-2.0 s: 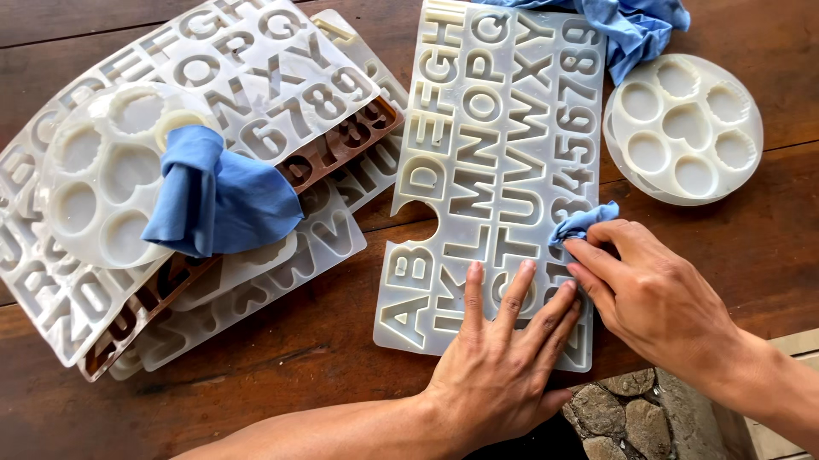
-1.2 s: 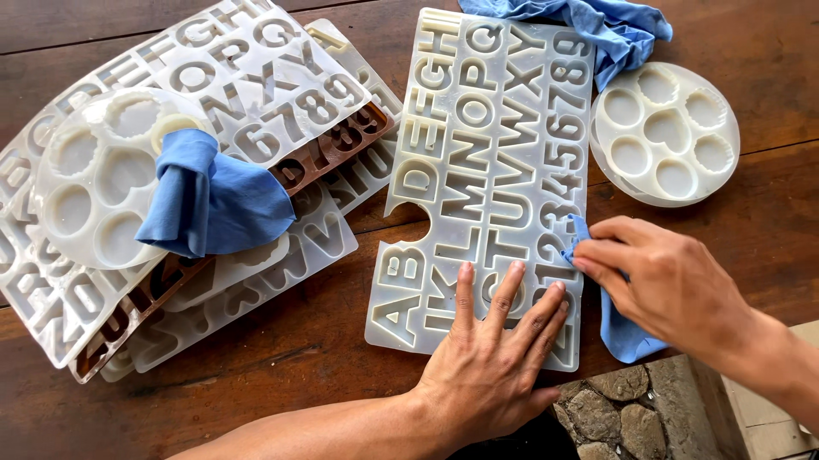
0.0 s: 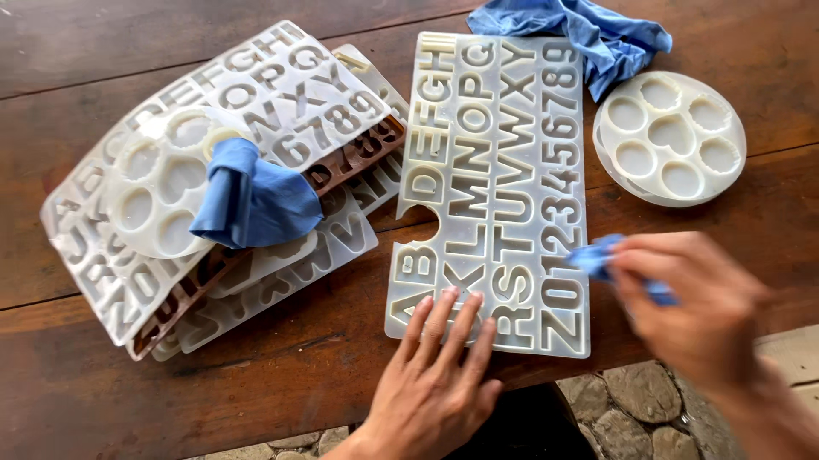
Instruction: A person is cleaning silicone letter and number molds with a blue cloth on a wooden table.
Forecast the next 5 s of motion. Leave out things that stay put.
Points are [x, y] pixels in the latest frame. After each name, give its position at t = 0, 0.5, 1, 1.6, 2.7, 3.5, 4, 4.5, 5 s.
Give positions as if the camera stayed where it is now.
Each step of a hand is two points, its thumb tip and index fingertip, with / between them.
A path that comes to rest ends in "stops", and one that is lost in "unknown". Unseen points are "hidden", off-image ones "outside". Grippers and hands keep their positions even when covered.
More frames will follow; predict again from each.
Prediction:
small blue cleaning cloth: [614, 266] [597, 266] [592, 271] [566, 274] [567, 279] [668, 312] [570, 280] [654, 303] [594, 275]
left hand: [501, 383]/[496, 322] [532, 406]/[548, 300] [533, 374]/[553, 298] [537, 383]/[553, 286] [542, 381]/[555, 291] stops
right hand: [617, 267]/[621, 259] [549, 283]/[543, 260] [560, 290]/[566, 256] [560, 284]/[560, 258] [560, 284]/[553, 263] [635, 261]/[645, 250] [562, 286]/[567, 276] [643, 265]/[648, 252] [591, 299]/[591, 275]

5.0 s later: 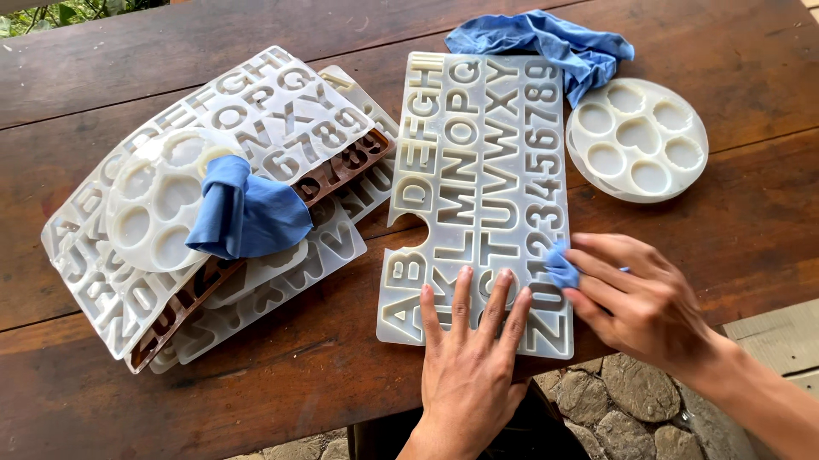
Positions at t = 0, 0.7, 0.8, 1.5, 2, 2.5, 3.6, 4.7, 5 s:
small blue cleaning cloth: [566, 267] [554, 262] [548, 262] [528, 282] [558, 280] [566, 281] [535, 279] [532, 279] [528, 284]
left hand: [528, 378]/[530, 288] [520, 373]/[529, 290] [520, 379]/[530, 292] [531, 395]/[510, 316] [525, 391]/[513, 315] [521, 385]/[514, 315] [519, 375]/[517, 311] stops
right hand: [564, 291]/[562, 267] [565, 286]/[569, 279] [562, 285]/[563, 272] [512, 296]/[500, 279] [509, 298]/[515, 289] [516, 306]/[513, 293] [499, 292]/[486, 286] [499, 293]/[494, 284] [498, 302]/[492, 285]

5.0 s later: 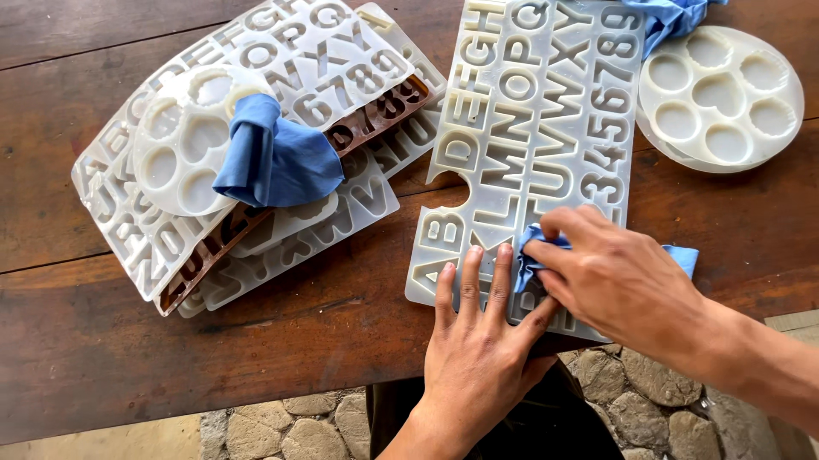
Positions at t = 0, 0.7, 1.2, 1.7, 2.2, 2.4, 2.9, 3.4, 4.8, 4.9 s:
small blue cleaning cloth: [576, 256] [572, 263] [549, 249] [567, 251] [545, 260] [533, 256] [524, 248] [578, 273] [777, 239] [656, 253]
left hand: [555, 350]/[559, 285] [554, 350]/[557, 288] [562, 347]/[558, 287] [558, 353]/[557, 288] [551, 358]/[556, 290] [554, 355]/[557, 290] [552, 350]/[553, 287] [552, 357]/[556, 291] [551, 347]/[567, 302] [554, 340]/[571, 308]
right hand: [539, 273]/[534, 254] [536, 255]/[534, 245] [562, 266]/[542, 252] [548, 260]/[571, 265] [564, 266]/[541, 261] [547, 272]/[552, 268] [551, 275]/[552, 281] [556, 254]/[539, 249] [747, 232]/[728, 209] [651, 282]/[644, 251]

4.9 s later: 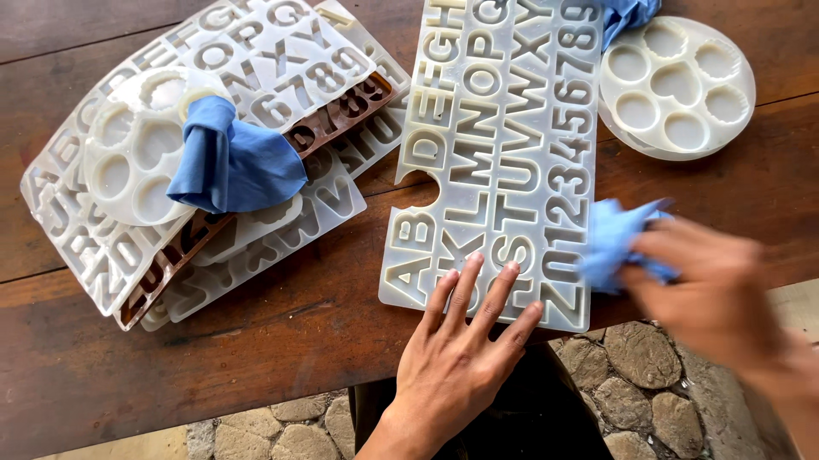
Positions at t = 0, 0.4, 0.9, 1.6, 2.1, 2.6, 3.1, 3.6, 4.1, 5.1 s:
small blue cleaning cloth: [621, 243] [596, 249] [604, 254] [600, 248] [606, 263] [619, 252] [594, 257] [594, 263] [605, 266] [590, 274]
left hand: [524, 335]/[539, 302] [532, 340]/[549, 302] [533, 335]/[550, 300] [536, 336]/[553, 297] [530, 334]/[546, 293] [528, 332]/[545, 292] [546, 384]/[570, 297] [558, 345]/[569, 291] [541, 318]/[560, 282] [541, 318]/[556, 282]
right hand: [617, 272]/[609, 242] [565, 276]/[566, 254] [579, 275]/[592, 260] [579, 275]/[574, 249] [565, 305]/[583, 263] [629, 255]/[636, 236] [601, 274]/[586, 248] [599, 277]/[569, 266] [580, 269]/[557, 254] [569, 278]/[546, 256]

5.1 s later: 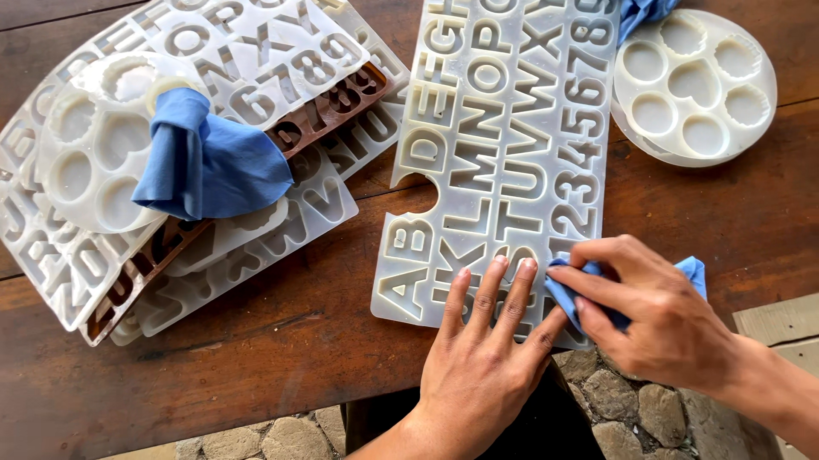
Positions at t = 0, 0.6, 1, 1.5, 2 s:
small blue cleaning cloth: [601, 291] [588, 320] [577, 312] [646, 304] [589, 323]
right hand: [578, 294]/[554, 270] [554, 294]/[568, 293] [550, 289]/[553, 282] [659, 259]/[651, 243] [560, 285]/[567, 276]

